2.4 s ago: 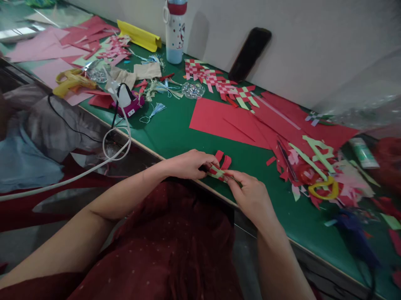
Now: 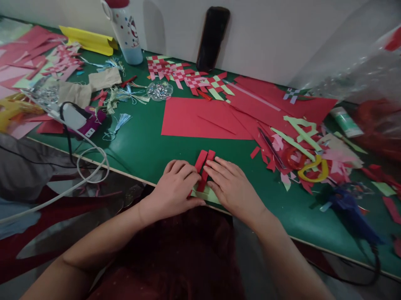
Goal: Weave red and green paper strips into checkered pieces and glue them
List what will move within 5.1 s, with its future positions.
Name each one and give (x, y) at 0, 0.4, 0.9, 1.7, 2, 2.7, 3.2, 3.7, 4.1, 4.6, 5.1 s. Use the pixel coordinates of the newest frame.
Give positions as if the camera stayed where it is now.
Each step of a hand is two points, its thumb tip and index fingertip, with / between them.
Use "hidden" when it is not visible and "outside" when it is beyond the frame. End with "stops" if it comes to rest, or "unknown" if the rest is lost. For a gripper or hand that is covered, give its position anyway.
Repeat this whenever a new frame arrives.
left hand: (205, 202)/(200, 183) (199, 199)/(205, 182) (195, 198)/(199, 181) (190, 195)/(199, 194) (191, 195)/(202, 194) (190, 195)/(201, 192) (201, 197)/(204, 192) (203, 190)/(205, 191) (200, 188)/(201, 185) (203, 191)/(204, 184) (200, 184)/(203, 186)
right hand: (208, 180)/(201, 169) (217, 199)/(209, 189) (215, 206)/(210, 196) (214, 204)/(208, 197) (216, 197)/(212, 188) (214, 202)/(208, 193) (213, 201)/(208, 194) (215, 177)/(211, 172) (215, 177)/(212, 169) (214, 175)/(213, 173) (211, 169)/(214, 174)

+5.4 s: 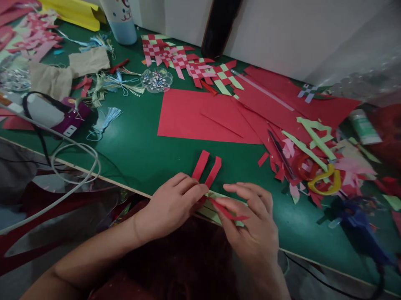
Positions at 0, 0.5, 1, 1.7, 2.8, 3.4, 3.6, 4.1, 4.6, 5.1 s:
red and green woven paper strips: (209, 193) (210, 197) (211, 195) (210, 182) (213, 199) (206, 194) (203, 195) stops
left hand: (204, 198)/(207, 193) (200, 198)/(205, 198) (198, 197)/(212, 194) (198, 198)/(209, 184) (204, 199)/(212, 189) (200, 201)/(206, 186) (197, 215)/(200, 180) (188, 208)/(195, 187) (181, 196)/(191, 179) (187, 198)/(190, 181)
right hand: (220, 200)/(216, 202) (228, 197)/(225, 198) (217, 180)/(215, 166) (212, 204)/(205, 192) (234, 266)/(222, 275) (215, 214)/(208, 205) (215, 212)/(208, 205) (208, 207)/(210, 191) (202, 205)/(204, 191) (210, 190)/(203, 179)

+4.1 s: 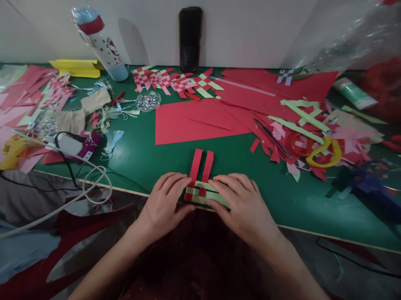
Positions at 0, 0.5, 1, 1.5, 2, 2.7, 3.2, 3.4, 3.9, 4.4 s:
red and green woven paper strips: (202, 187) (202, 185) (201, 186) (201, 184) (205, 184) (206, 184) (205, 183) (204, 183) (204, 181) (199, 177)
left hand: (192, 203)/(193, 181) (184, 193)/(189, 176) (190, 194)/(190, 178) (193, 198)/(191, 178) (200, 198)/(203, 186) (198, 193)/(204, 184) (199, 213)/(204, 199) (198, 216)/(203, 199) (196, 213)/(203, 198) (195, 207)/(203, 197)
right hand: (209, 197)/(208, 183) (205, 198)/(204, 184) (207, 182)/(200, 174) (207, 179)/(200, 170) (210, 182)/(204, 170) (216, 196)/(211, 191) (217, 198)/(212, 193) (218, 198)/(213, 194) (216, 184)/(209, 177) (209, 176)/(192, 172)

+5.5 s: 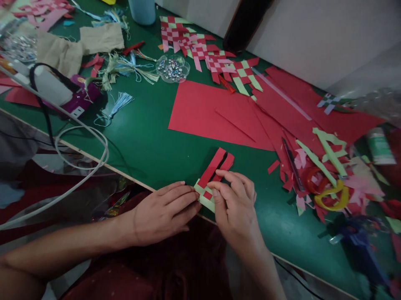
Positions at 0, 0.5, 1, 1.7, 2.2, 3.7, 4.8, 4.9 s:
red and green woven paper strips: (208, 184) (209, 186) (211, 189) (215, 192) (215, 193) (213, 190) stops
left hand: (190, 224)/(200, 204) (189, 221)/(203, 204) (193, 217)/(204, 199) (204, 201)/(204, 199) (200, 198)/(207, 198) (193, 204)/(203, 200) (196, 195)/(199, 179) (196, 195)/(199, 179)
right hand: (217, 189)/(208, 186) (218, 190)/(207, 186) (221, 207)/(217, 204) (219, 211)/(218, 206) (219, 216)/(214, 210) (218, 206)/(215, 205) (218, 206)/(214, 203) (218, 206)/(216, 200)

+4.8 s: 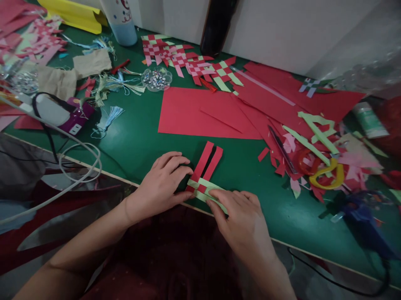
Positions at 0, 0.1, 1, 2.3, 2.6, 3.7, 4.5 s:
left hand: (191, 190)/(191, 175) (191, 190)/(191, 175) (192, 192)/(202, 173) (193, 204)/(200, 193) (195, 210)/(209, 185) (191, 205)/(217, 179) (192, 204)/(219, 180)
right hand: (211, 197)/(209, 195) (212, 197)/(210, 193) (211, 198)/(208, 185) (219, 203)/(214, 196) (217, 209)/(215, 197) (221, 211)/(218, 199) (228, 213)/(224, 199)

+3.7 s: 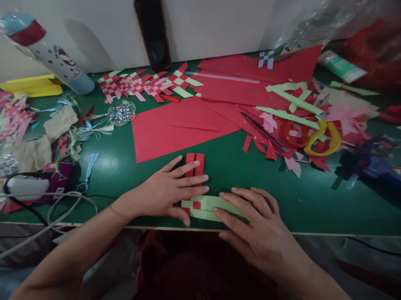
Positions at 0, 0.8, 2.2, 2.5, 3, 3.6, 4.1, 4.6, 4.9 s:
red and green woven paper strips: (202, 200) (202, 200) (200, 199) (198, 199) (197, 201) (208, 198) (210, 175) stops
left hand: (190, 228)/(208, 189) (191, 227)/(209, 190) (189, 197)/(205, 182) (188, 196)/(205, 182) (188, 204)/(206, 192) (208, 215)/(214, 196) (209, 189)/(205, 192) stops
right hand: (223, 223)/(215, 211) (229, 224)/(222, 208) (212, 230)/(207, 208) (203, 235)/(200, 207) (203, 228)/(192, 215) (216, 206)/(206, 195) (211, 190)/(207, 166) (209, 187)/(209, 179) (209, 186)/(208, 179)

